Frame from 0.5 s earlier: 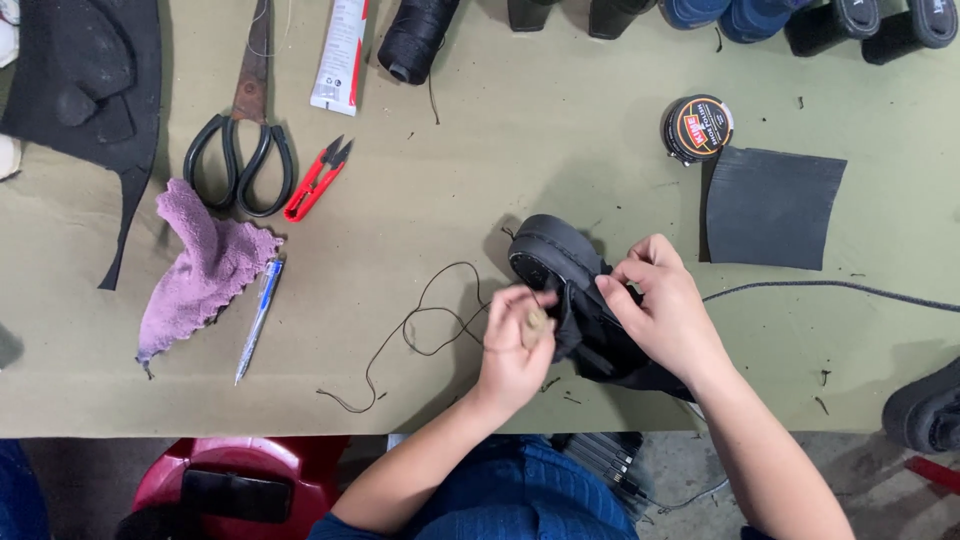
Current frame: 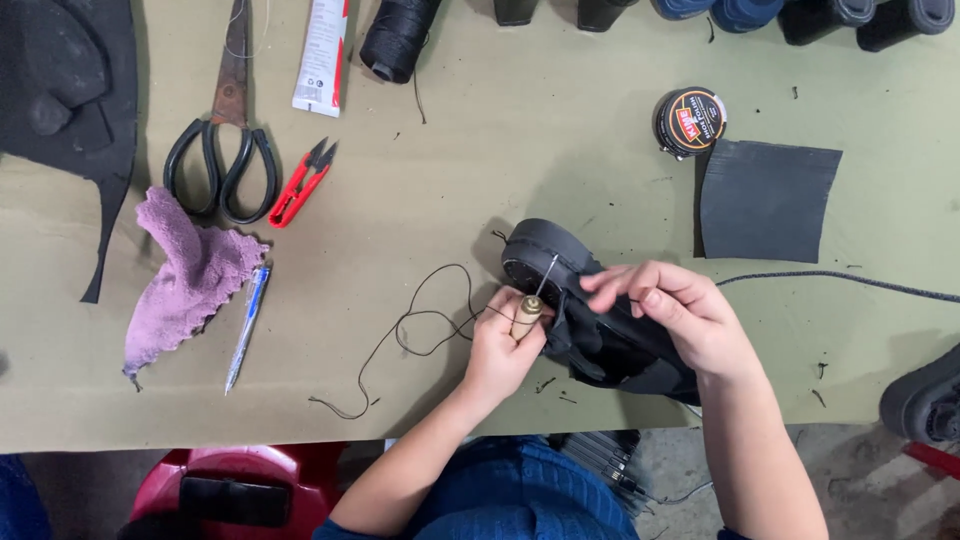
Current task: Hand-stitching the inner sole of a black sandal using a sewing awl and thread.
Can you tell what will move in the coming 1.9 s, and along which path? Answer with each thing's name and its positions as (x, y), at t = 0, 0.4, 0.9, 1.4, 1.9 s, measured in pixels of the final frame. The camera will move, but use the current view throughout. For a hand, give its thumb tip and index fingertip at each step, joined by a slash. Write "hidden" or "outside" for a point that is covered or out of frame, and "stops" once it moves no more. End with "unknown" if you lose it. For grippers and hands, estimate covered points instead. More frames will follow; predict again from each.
black sandal: (597, 318) (580, 327) (577, 333) (580, 333) (619, 303)
sewing awl with wooden handle: (528, 310) (516, 311) (458, 311) (458, 295) (190, 248)
black sewing thread: (405, 318) (405, 318) (408, 315) (407, 315) (353, 284)
left hand: (540, 316)/(546, 311) (541, 327)/(536, 321) (489, 332)/(492, 336) (486, 315)/(484, 319) (208, 285)/(192, 261)
right hand: (642, 291)/(642, 325) (604, 336)/(601, 360) (607, 332)/(605, 357) (612, 322)/(615, 350) (631, 275)/(633, 249)

